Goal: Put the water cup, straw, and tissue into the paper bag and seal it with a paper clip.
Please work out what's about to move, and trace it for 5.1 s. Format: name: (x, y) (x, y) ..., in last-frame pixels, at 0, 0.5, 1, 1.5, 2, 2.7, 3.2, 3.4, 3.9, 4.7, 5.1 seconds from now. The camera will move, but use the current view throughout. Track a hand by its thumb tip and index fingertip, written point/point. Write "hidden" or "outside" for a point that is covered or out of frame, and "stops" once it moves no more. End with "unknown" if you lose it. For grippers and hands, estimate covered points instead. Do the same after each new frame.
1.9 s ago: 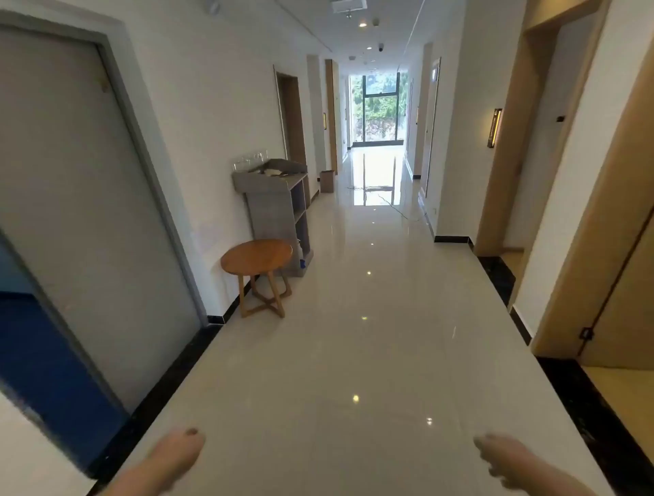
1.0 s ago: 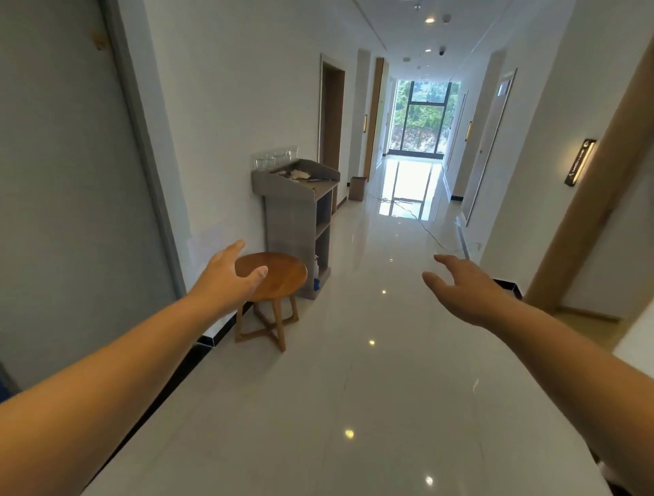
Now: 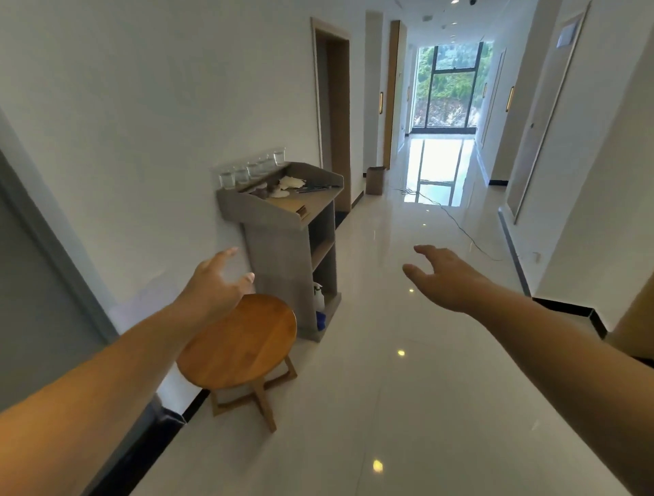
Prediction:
brown paper bag: (288, 206) (288, 206) (288, 206) (288, 206) (288, 206) (288, 206) (279, 205) (278, 207) (277, 197) (294, 166) (297, 157)
left hand: (251, 277)/(236, 251) (297, 210)/(286, 197) (321, 187)/(313, 176) (291, 179)/(282, 172) (285, 197)/(278, 195) (291, 197)/(285, 198) (297, 195)/(279, 199) (296, 196)/(280, 203) (287, 191)/(289, 195) (304, 164)/(300, 161) (302, 156)/(298, 158)
right hand: (406, 267)/(419, 247) (374, 210)/(385, 194) (385, 188)/(392, 179) (339, 174)/(340, 169) (326, 182)/(328, 180) (299, 203)/(300, 200) (297, 203)/(295, 207) (297, 202)/(296, 207) (293, 201)/(298, 202) (288, 152)/(289, 163) (295, 144)/(294, 150)

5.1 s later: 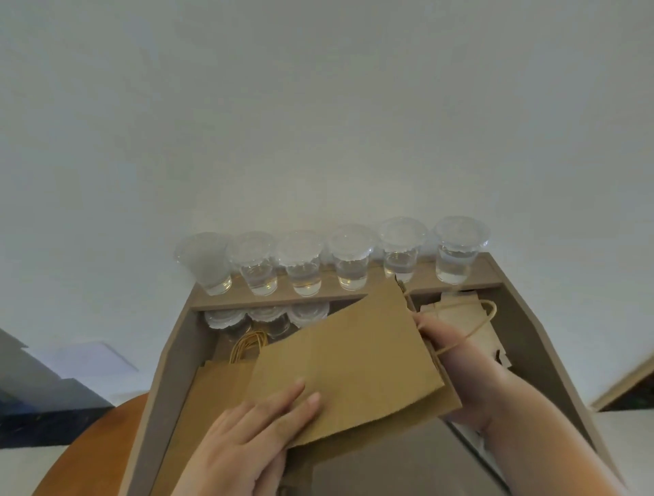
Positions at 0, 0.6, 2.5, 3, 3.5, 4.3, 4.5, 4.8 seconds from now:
brown paper bag: (353, 373) (366, 438) hidden hidden hidden (381, 439) (382, 428) (401, 424)
lidded plastic water cup: (309, 315) (309, 315) hidden hidden hidden (372, 385) (367, 408) (372, 413)
left hand: (293, 434)/(323, 401) (355, 412)/(350, 386) unknown
right hand: (392, 316)/(370, 335) (346, 428)/(340, 397) unknown

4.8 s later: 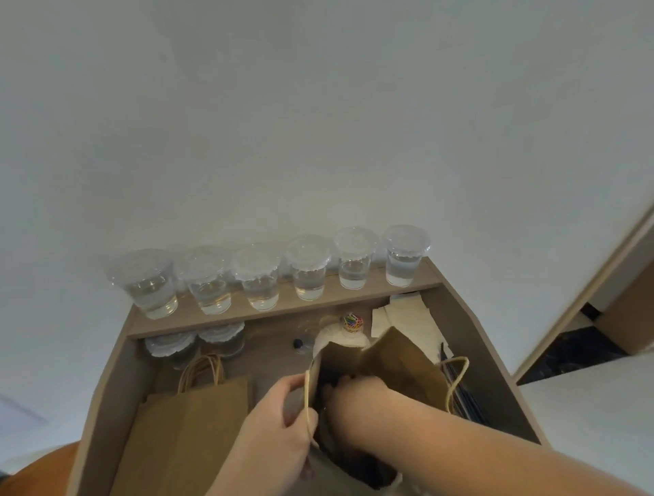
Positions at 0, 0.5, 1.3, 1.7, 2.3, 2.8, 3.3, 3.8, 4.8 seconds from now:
brown paper bag: (373, 424) (347, 412) (346, 417) (352, 420) (344, 412) (348, 407) (349, 388) (354, 386) (338, 440)
wrapped black straw: hidden hidden (448, 385) (422, 250) (429, 327) hidden hidden hidden hidden
paper tissue: (414, 319) (414, 319) (414, 319) (414, 319) (414, 319) (414, 319) (412, 322) (404, 330) (327, 388)
left hand: (307, 408)/(317, 380) (270, 418)/(271, 379) (287, 394)/(284, 372) (294, 395)/(298, 379) (282, 393)/(284, 372) (284, 394)/(287, 373) (302, 377)/(293, 365) (309, 385)/(302, 362) (286, 408)/(297, 381)
right hand: (331, 432)/(329, 392) (436, 337)/(435, 345) (446, 407)/(451, 406) (485, 300)/(473, 295) (494, 315)/(448, 320) (401, 269)/(380, 231) (407, 344)/(407, 325) (415, 331)/(412, 327) (356, 355)/(356, 382)

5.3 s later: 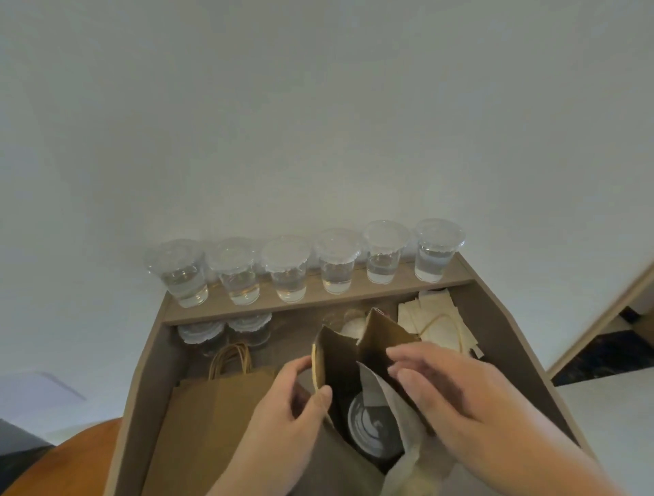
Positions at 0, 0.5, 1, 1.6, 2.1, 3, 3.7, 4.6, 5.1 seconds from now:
brown paper bag: (368, 424) (387, 426) (374, 435) (383, 419) (385, 432) (371, 436) (376, 422) (382, 445) (382, 445)
yellow paper clip: hidden hidden hidden hidden hidden hidden hidden (362, 333) (356, 346)
left hand: (328, 384)/(320, 354) (341, 376)/(354, 356) (336, 464)/(329, 423) (347, 429)/(343, 411) (370, 406)/(357, 382) (338, 405)/(335, 400) (346, 400)/(338, 394) (320, 347)/(333, 343) (353, 349)/(355, 352)
right hand: (405, 375)/(384, 350) (431, 458)/(423, 432) (418, 467)/(416, 434) (438, 427)/(436, 416) (423, 396)/(413, 382) (406, 327)/(399, 344) (366, 311)/(367, 319) (361, 322)/(362, 326) (357, 336)/(353, 343)

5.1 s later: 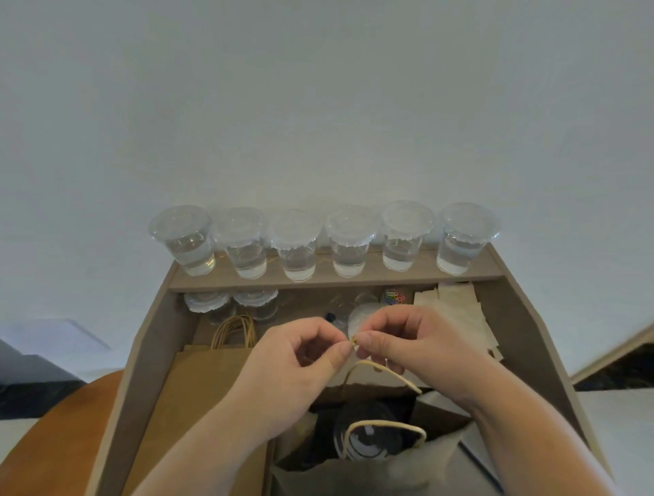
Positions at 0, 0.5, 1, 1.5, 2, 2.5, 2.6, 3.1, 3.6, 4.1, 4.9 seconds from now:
brown paper bag: (368, 450) (368, 450) (379, 449) (368, 457) (364, 458) (357, 454) (363, 449) (381, 447) outside outside hidden
yellow paper clip: (354, 344) (372, 336) hidden hidden hidden hidden (374, 401) (396, 404) (457, 495) hidden hidden
left hand: (349, 347)/(350, 352) (360, 476)/(343, 346) (373, 394)/(354, 401) (372, 393)/(364, 396) (365, 395)/(364, 392) (353, 399)/(359, 388) (337, 405)/(344, 397) (347, 400)/(354, 389) (399, 491)/(385, 486) unknown
right hand: (355, 333)/(351, 339) (375, 329)/(375, 333) (373, 377)/(380, 384) (369, 390)/(370, 396) (368, 384)/(374, 388) (357, 387)/(376, 393) (390, 355)/(390, 370) (453, 414)/(438, 402) unknown

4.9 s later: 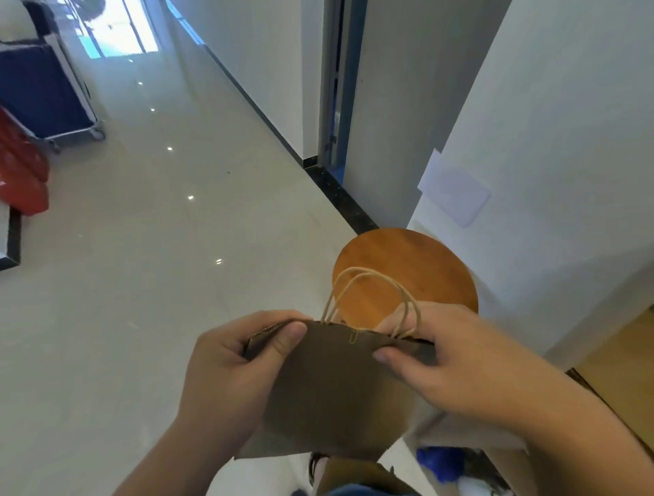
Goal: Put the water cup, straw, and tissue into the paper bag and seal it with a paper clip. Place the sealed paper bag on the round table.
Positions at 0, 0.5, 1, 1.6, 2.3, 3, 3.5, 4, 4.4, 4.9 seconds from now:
brown paper bag: (332, 394) (296, 239) (315, 204) (409, 218) (408, 219) (413, 217) (413, 217) (413, 217) hidden hidden
yellow paper clip: (354, 335) (315, 193) (326, 158) hidden hidden hidden hidden hidden hidden hidden
left hand: (303, 332)/(313, 324) (278, 177)/(287, 173) (294, 143)/(301, 146) (355, 116)/(361, 115) (374, 122)/(381, 120) (373, 97)/(388, 84) (403, 142)/(430, 129) (512, 434)/(589, 425) outside outside
right hand: (373, 357)/(370, 360) (327, 209)/(323, 214) (334, 167)/(329, 170) (414, 200)/(415, 196) (412, 204)/(415, 207) (412, 146)/(439, 161) (451, 197)/(493, 226) (531, 471)/outside outside outside

